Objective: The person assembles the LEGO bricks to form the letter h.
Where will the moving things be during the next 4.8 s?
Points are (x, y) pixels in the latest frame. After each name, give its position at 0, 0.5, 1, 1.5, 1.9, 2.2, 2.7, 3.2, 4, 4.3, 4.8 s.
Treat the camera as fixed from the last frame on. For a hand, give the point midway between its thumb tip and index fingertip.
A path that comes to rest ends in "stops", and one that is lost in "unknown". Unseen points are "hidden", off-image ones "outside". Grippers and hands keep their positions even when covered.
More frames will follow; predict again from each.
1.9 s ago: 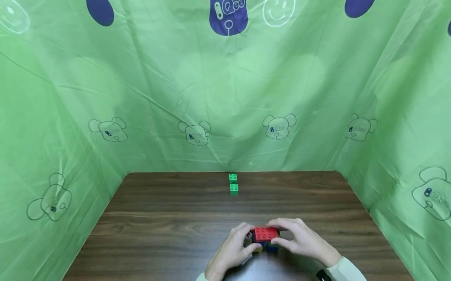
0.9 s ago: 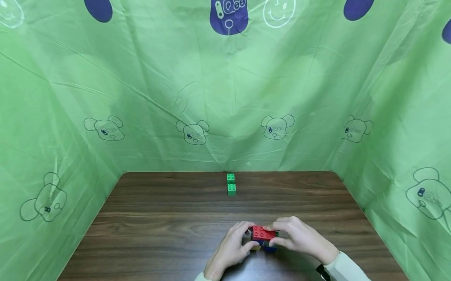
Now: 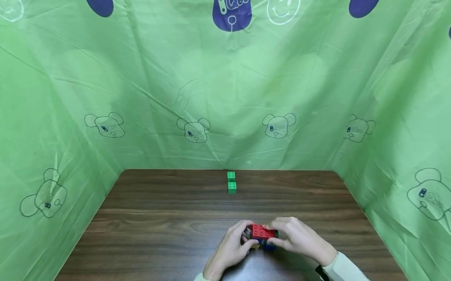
left hand: (257, 236) (255, 236) (255, 238) (256, 238) (256, 238) (256, 238) (255, 240) (244, 223) (232, 188) stops

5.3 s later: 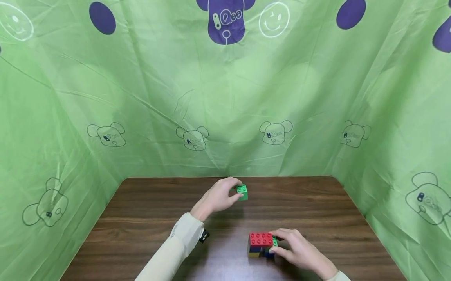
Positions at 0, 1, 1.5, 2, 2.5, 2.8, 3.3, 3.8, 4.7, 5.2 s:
green square LEGO brick: (242, 192) (256, 231) (258, 233) stops
left hand: (242, 193) (257, 235) (258, 237) (256, 239) (257, 241) (257, 241) (256, 241) (259, 235) (231, 183) (231, 186)

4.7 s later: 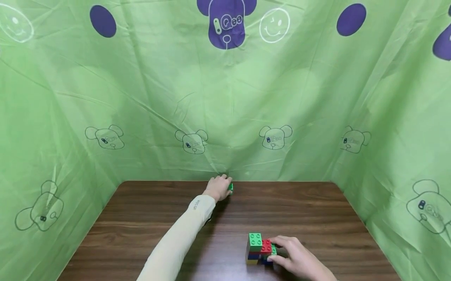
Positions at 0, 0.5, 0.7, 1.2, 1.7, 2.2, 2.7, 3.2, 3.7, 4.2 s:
green square LEGO brick: (230, 188) (232, 191) (232, 191) (234, 181) (252, 213) (256, 233) stops
left hand: (230, 188) (230, 190) (228, 190) (233, 181) (253, 213) (258, 235) (260, 239) (261, 240) (260, 237) (253, 250)

